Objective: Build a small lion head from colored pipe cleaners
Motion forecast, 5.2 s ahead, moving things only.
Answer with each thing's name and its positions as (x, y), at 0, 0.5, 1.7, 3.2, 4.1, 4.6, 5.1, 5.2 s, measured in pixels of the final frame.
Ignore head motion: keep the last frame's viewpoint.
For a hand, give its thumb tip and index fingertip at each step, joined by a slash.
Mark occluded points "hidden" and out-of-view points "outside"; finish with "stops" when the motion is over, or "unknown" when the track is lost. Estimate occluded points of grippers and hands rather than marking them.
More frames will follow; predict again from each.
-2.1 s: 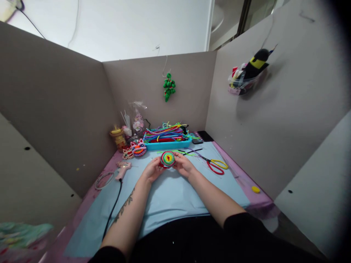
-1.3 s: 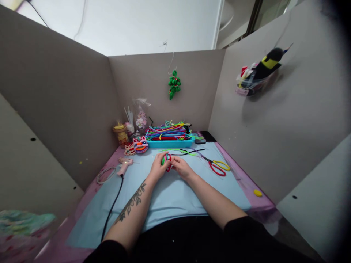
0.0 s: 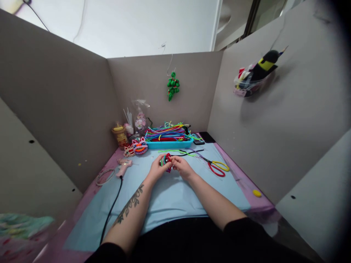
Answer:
multicolored coiled pipe cleaner lion head: (166, 161) (165, 159) (172, 169) (167, 165) (173, 168) (170, 172) stops
left hand: (170, 163)/(169, 156) (167, 159)/(167, 155) (176, 180)/(174, 155) (173, 171)/(171, 160) (172, 168)/(176, 159) (172, 163)/(175, 166) (162, 155)/(169, 157) (159, 154)/(169, 157)
right hand: (171, 160)/(169, 161) (166, 167)/(168, 169) (171, 160)/(172, 163) (170, 164)/(170, 168) (171, 167)/(170, 156) (173, 168)/(167, 158) (171, 166)/(168, 157) (172, 165)/(168, 161)

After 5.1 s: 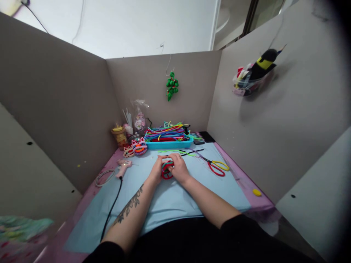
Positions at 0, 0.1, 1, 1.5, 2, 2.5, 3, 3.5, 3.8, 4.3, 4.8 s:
multicolored coiled pipe cleaner lion head: (167, 170) (167, 171) (166, 163) stops
left hand: (161, 155)/(169, 157) (158, 154)/(168, 157) (168, 164)/(164, 151) (174, 172)/(168, 152) (174, 170)/(171, 157) (174, 172)/(172, 155) (174, 171)/(171, 155) (166, 160)/(165, 155) (168, 162)/(165, 156) (167, 162)/(163, 157) (164, 159)/(160, 155)
right hand: (171, 166)/(167, 157) (171, 165)/(167, 161) (171, 163)/(172, 154) (170, 161)/(167, 161) (168, 163)/(167, 161) (171, 160)/(169, 160) (170, 160)/(168, 161) (171, 159)/(170, 161) (170, 161)/(170, 163) (168, 163)/(170, 166) (171, 158)/(169, 160)

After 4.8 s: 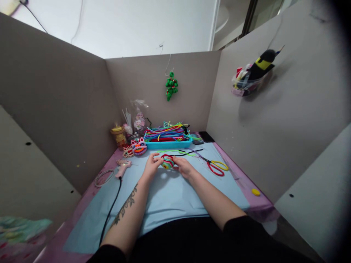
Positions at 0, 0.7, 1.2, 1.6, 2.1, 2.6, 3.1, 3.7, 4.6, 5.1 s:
multicolored coiled pipe cleaner lion head: (168, 163) (167, 160) (169, 162) (168, 161) (168, 162) (167, 159) (170, 159) (170, 162) (168, 171) (168, 165)
left hand: (164, 159)/(159, 155) (162, 158)/(161, 156) (166, 161)/(167, 158) (165, 160)/(165, 158) (165, 159)/(166, 158) (160, 156)/(163, 156) (167, 163)/(168, 156) (164, 160)/(166, 160) (165, 157)/(167, 166) (161, 155)/(165, 159)
right hand: (171, 159)/(168, 160) (170, 163)/(171, 153) (171, 163)/(173, 155) (170, 161)/(170, 157) (172, 160)/(170, 157) (171, 159)/(171, 158) (175, 158)/(174, 154) (172, 161)/(172, 154) (170, 158)/(169, 161) (171, 157)/(169, 159)

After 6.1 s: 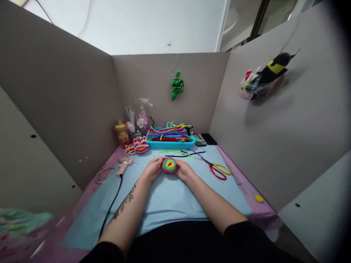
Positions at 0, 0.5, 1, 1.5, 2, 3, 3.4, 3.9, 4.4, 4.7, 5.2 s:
multicolored coiled pipe cleaner lion head: (169, 166) (165, 171) (165, 172) (165, 172) stops
lime green pipe cleaner: (179, 151) (179, 151) (179, 151) (175, 151) (167, 152) (168, 157) (167, 162) (166, 161) (165, 161) (168, 156) (179, 155)
left hand: (164, 158)/(166, 158) (169, 169)/(168, 160) (168, 182)/(168, 158) (166, 182)/(167, 160) (151, 156)/(153, 151) (151, 153)/(150, 155) (147, 154)/(147, 155) (145, 154)/(145, 156) (145, 154)/(145, 156) (144, 155)/(145, 157) (155, 159)/(152, 161)
right hand: (173, 161)/(172, 160) (177, 165)/(173, 158) (175, 163)/(175, 157) (175, 155)/(173, 153) (169, 151)/(167, 151) (176, 161)/(173, 157) (184, 158)/(180, 157) (191, 159)/(187, 156) (186, 160)/(185, 162) (191, 152)/(190, 154) (204, 147)/(202, 150)

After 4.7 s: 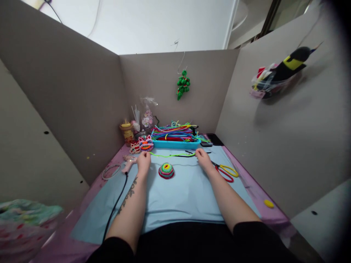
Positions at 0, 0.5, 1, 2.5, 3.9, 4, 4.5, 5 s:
multicolored coiled pipe cleaner lion head: (167, 171) (167, 171) (167, 171) (167, 162) (168, 161) (168, 161) (171, 160) (171, 159)
lime green pipe cleaner: (172, 156) (184, 155) (186, 153) (198, 169) (198, 167) (198, 168) (199, 171) (200, 171)
left hand: (149, 153)/(150, 156) (160, 158)/(157, 160) (165, 158)/(165, 160) (170, 168)/(169, 155) (173, 170)/(171, 155) (173, 169)/(171, 154) (171, 164)/(168, 156) (171, 162)/(168, 158)
right hand: (196, 152)/(195, 154) (209, 147)/(207, 150) (182, 157)/(181, 149) (179, 162)/(176, 163) (176, 165)/(173, 166) (176, 165)/(172, 166) (176, 162)/(174, 164) (177, 160)/(175, 163)

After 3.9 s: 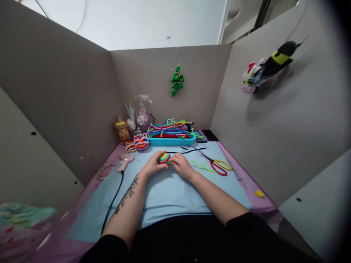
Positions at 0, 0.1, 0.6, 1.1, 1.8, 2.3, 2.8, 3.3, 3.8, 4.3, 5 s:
lime green pipe cleaner: (192, 163) (193, 164) (194, 167) (195, 167) (196, 168) (196, 169) (196, 172) (197, 171) (196, 171) (195, 173) (196, 174)
left hand: (169, 167)/(167, 152) (168, 166)/(166, 152) (167, 161)/(163, 154) (167, 159)/(164, 155) (168, 161)/(165, 156) (171, 162)/(170, 158) (168, 164)/(168, 153) (170, 160)/(165, 151) stops

